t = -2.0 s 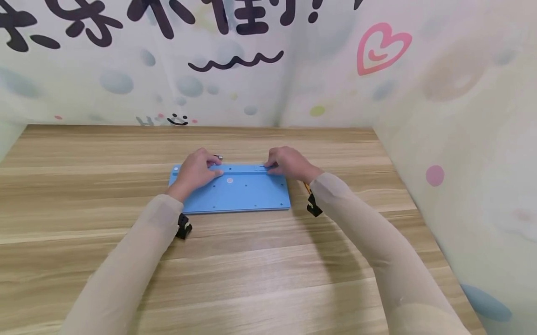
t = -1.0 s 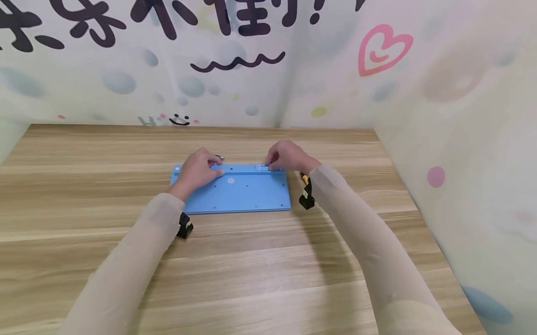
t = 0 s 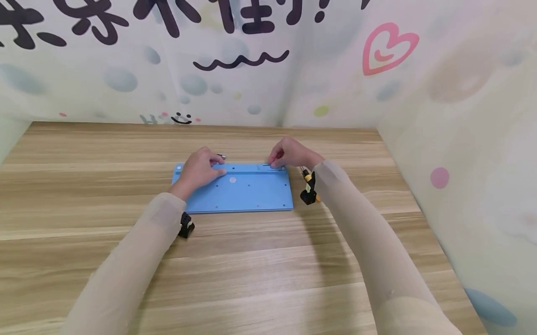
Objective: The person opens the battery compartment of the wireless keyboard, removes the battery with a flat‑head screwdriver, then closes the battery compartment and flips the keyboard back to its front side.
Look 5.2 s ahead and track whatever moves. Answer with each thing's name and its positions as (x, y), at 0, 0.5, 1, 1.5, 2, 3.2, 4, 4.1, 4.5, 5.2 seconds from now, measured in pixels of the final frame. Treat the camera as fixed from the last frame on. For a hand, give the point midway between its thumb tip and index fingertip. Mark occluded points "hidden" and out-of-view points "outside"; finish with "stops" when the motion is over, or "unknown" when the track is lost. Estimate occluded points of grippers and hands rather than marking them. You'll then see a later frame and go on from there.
left hand: (224, 167) (225, 167) (225, 167) (225, 167) (225, 167) (224, 167) (204, 174) (197, 177) (178, 189) (176, 194)
right hand: (269, 166) (269, 166) (270, 166) (269, 167) (268, 172) (270, 167) (287, 176) (288, 179) (287, 186) (285, 194)

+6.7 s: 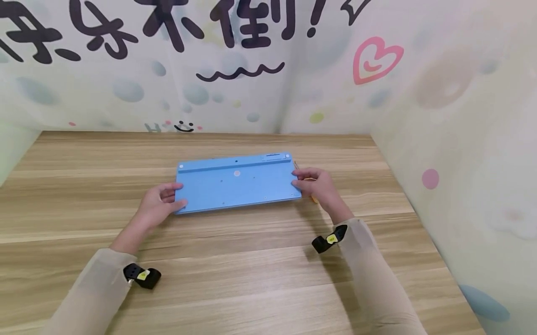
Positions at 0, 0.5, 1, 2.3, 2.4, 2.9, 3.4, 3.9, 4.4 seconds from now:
blue wireless keyboard: (237, 182) (240, 179) (241, 174) (248, 141) (249, 139) (257, 132) (265, 134) (267, 130) (261, 126)
small blue battery cover: (274, 157) (275, 152) (276, 145) (277, 98) (279, 96) (282, 87) (281, 86) (269, 78) (242, 79)
left hand: (184, 193) (186, 190) (188, 187) (197, 168) (199, 167) (208, 165) (222, 175) (230, 179) (235, 174)
right hand: (291, 179) (295, 172) (298, 164) (290, 146) (286, 147) (289, 139) (293, 135) (292, 130) (281, 127)

